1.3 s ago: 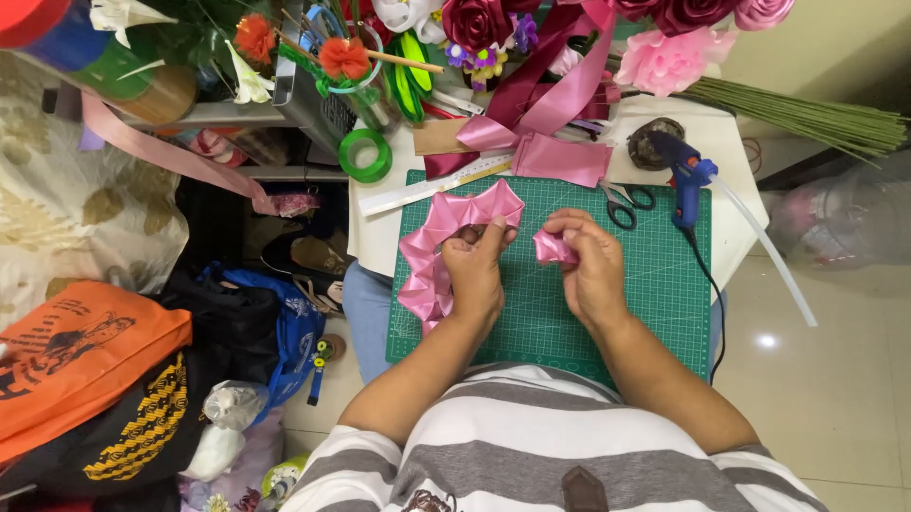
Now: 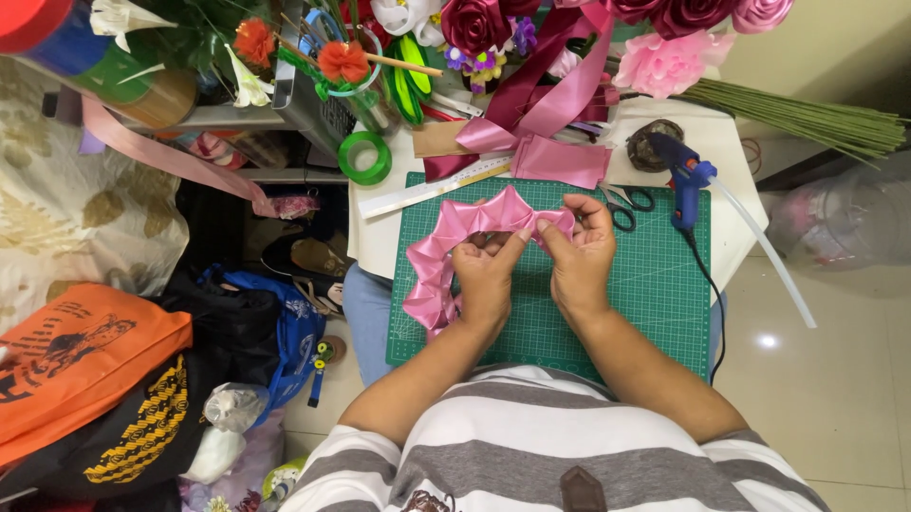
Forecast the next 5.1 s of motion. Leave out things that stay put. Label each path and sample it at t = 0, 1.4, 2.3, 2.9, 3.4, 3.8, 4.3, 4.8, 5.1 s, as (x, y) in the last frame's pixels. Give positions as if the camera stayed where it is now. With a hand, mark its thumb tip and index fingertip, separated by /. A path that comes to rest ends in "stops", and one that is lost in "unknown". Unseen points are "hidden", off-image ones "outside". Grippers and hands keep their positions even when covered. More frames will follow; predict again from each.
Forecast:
pink satin petal chain: (448, 230) (444, 216) (437, 210) (438, 211) (430, 207) (388, 201) (386, 197) (411, 208) (432, 209)
folded pink satin petal: (555, 223) (533, 220) (519, 205) (521, 207) (503, 203) (448, 187) (446, 181) (476, 198) (503, 205)
folded pink satin petal: hidden hidden (479, 316) (479, 316) (479, 316) (479, 316) (479, 316) (523, 276) (557, 248)
blue hot glue gun: (685, 171) (685, 171) (599, 270) (599, 272) (675, 187) (694, 162) stops
left hand: (537, 223)/(497, 232) (519, 227)/(506, 227) (515, 222)/(495, 216) (518, 225)/(497, 217) (499, 219)/(477, 213) (446, 201)/(421, 205) (445, 197)/(420, 203) (475, 214)/(452, 213) (505, 220)/(483, 216)
right hand: (537, 222)/(568, 199) (669, 209)/(719, 205) (594, 281)/(595, 275) (594, 283)/(596, 281) (663, 209)/(671, 208) (670, 186)/(698, 177) (509, 288)/(515, 276) (523, 266)/(521, 252) (553, 238)/(554, 221)

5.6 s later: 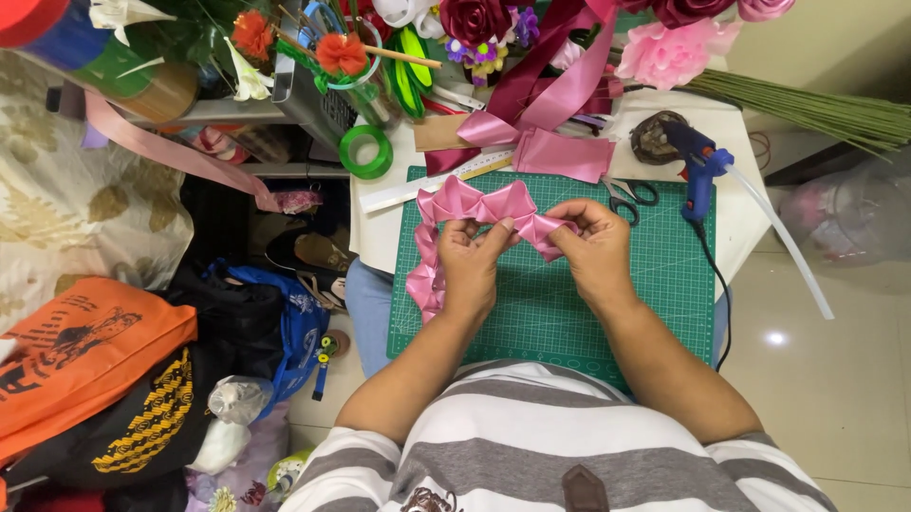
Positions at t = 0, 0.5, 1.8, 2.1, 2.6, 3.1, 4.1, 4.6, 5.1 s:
pink satin petal chain: (434, 208) (437, 206) (455, 205) (516, 215) (537, 162) (519, 116) (485, 190) (476, 178) (479, 168)
folded pink satin petal: (512, 203) (513, 203) (527, 207) (541, 211) hidden hidden hidden hidden hidden
folded pink satin petal: (545, 235) (547, 233) (562, 237) (582, 236) hidden hidden hidden hidden hidden
left hand: (511, 221)/(491, 213) (517, 222)/(492, 215) (544, 239)/(512, 207) (534, 252)/(513, 233) (531, 170)/(520, 160) (511, 136)/(501, 142) (466, 328)/(467, 340) (506, 293)/(482, 250) (502, 254)/(478, 206)
right hand: (545, 224)/(549, 211) (544, 219)/(551, 209) (547, 221)/(570, 203) (563, 224)/(586, 199) (611, 199)/(617, 147) (460, 248)/(486, 207) (509, 203)/(492, 129) (488, 217)/(479, 182) (501, 245)/(496, 211)

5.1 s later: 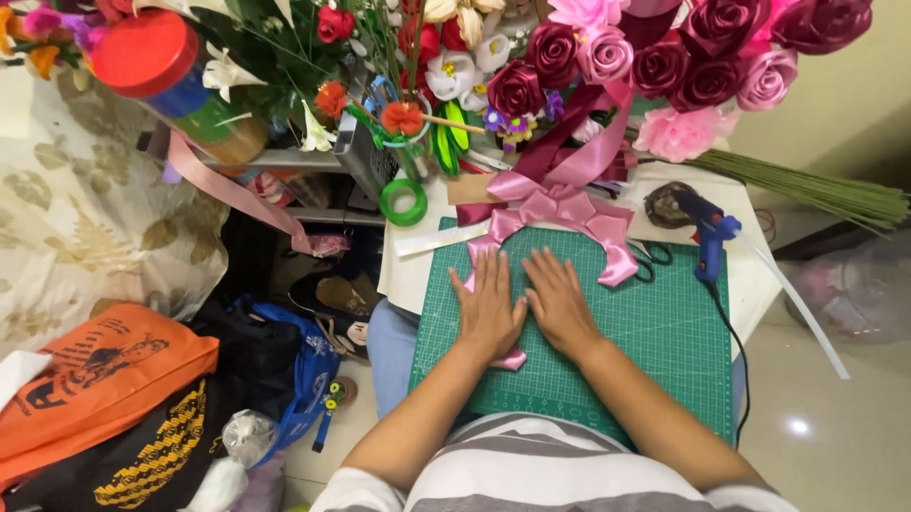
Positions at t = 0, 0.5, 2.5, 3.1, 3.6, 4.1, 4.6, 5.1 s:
pink satin petal chain: (510, 220) (510, 220) (510, 220) (510, 220) (510, 220) (510, 220) (501, 228) (494, 238)
blue hot glue gun: (710, 225) (710, 225) (710, 225) (710, 225) (710, 225) (707, 224) (717, 256) (544, 351)
green floral stem wire: hidden hidden hidden (653, 322) (639, 330) stops
left hand: (525, 302)/(505, 255) (514, 256)/(474, 210) (265, 112)/(223, 140) (484, 395)/(477, 401) (509, 375)/(509, 366) (492, 366)/(484, 355) (506, 354)/(500, 371) (471, 368)/(459, 356)
right hand: (525, 293)/(521, 261) (568, 329)/(564, 323) (594, 314)/(591, 308) (649, 329)/(622, 320) (619, 323)/(621, 310) (685, 232)/(710, 219) (706, 261)/(703, 259) (545, 359)/(561, 385)

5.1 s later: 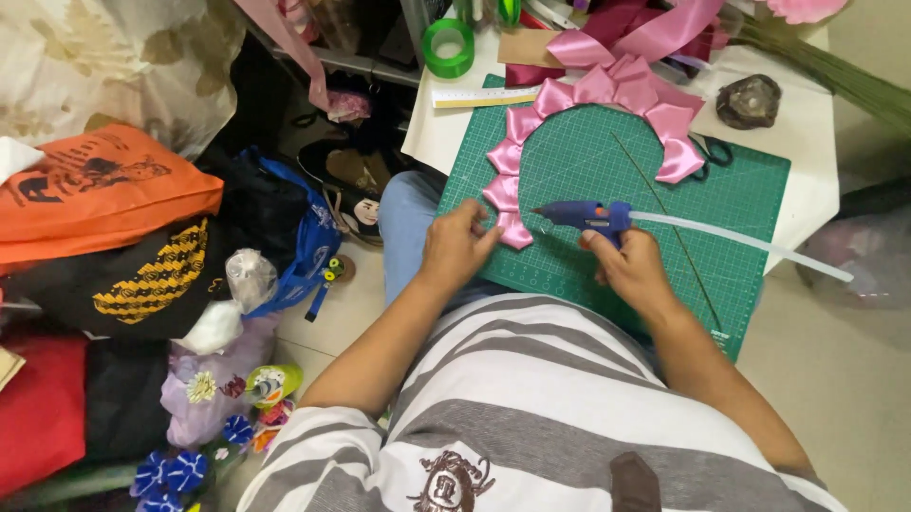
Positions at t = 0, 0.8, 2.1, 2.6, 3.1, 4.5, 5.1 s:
blue hot glue gun: (589, 216) (553, 213) (562, 234) (559, 232) (549, 211) (782, 115) (783, 114)
left hand: (500, 232)/(488, 219) (518, 243)/(511, 219) (516, 243)/(509, 219) (516, 243)/(509, 220) (514, 244)/(508, 221) (492, 231)/(486, 230) (471, 221)/(463, 202)
right hand: (582, 231)/(592, 260) (551, 231)/(570, 234) (560, 257)/(582, 259) (556, 252)/(579, 254) (547, 229)/(571, 234) (748, 147)/(797, 131) (650, 201)/(661, 204)

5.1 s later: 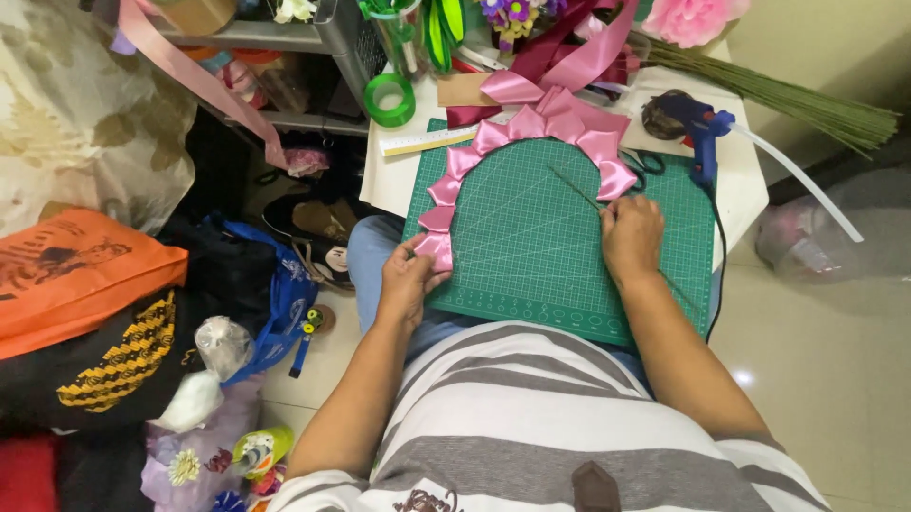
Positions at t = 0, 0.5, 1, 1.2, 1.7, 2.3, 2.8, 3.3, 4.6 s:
pink satin petal chain: (491, 137) (491, 159) (516, 157) (517, 156) (517, 156) (516, 156) (512, 157) (514, 157) (490, 179)
green floral stem wire: (626, 232) (686, 213) (587, 275) (585, 276) (582, 279) (577, 278) (562, 287) (570, 291) (593, 286)
left hand: (435, 257)/(425, 240) (454, 248)/(455, 224) (471, 246)/(470, 214) (473, 250)/(473, 218) (473, 254)/(472, 225) (464, 281)/(450, 232) (459, 276)/(427, 240) (458, 273)/(428, 252) (482, 304)/(484, 290)
right hand: (601, 215)/(612, 216) (668, 244)/(661, 234) (565, 279)/(556, 269) (561, 277)/(550, 270) (556, 276)/(545, 271) (539, 277)/(527, 273) (520, 286)/(508, 283) (483, 281)/(475, 271) (487, 311)/(487, 308)

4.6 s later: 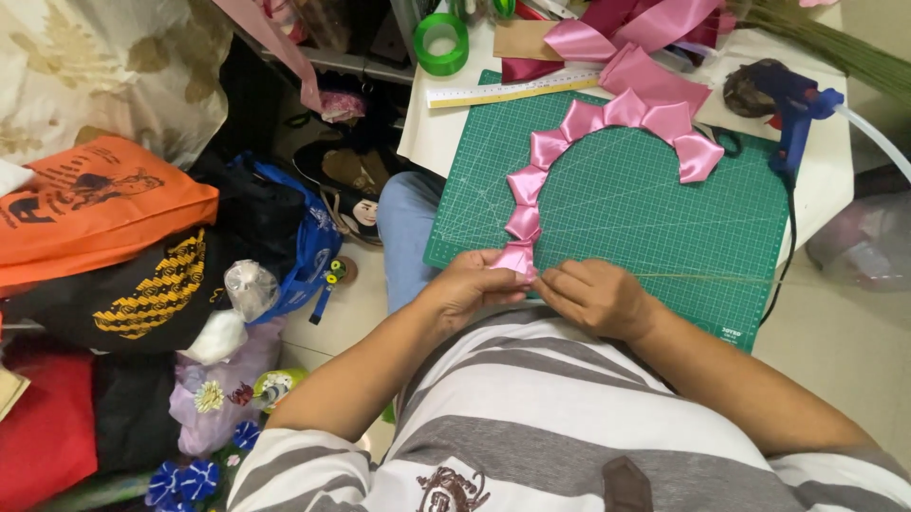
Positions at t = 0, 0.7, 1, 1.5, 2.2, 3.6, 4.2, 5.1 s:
green floral stem wire: (662, 277) (665, 272) (666, 277) (663, 272) (663, 265) (643, 313) (653, 301) (653, 297)
right hand: (537, 290)/(536, 286) (530, 283)/(531, 280) (533, 283)/(533, 280) (527, 284)/(529, 277) (530, 276)/(532, 280) (533, 281)/(533, 276) (531, 276)/(529, 273) (530, 276)/(531, 264)

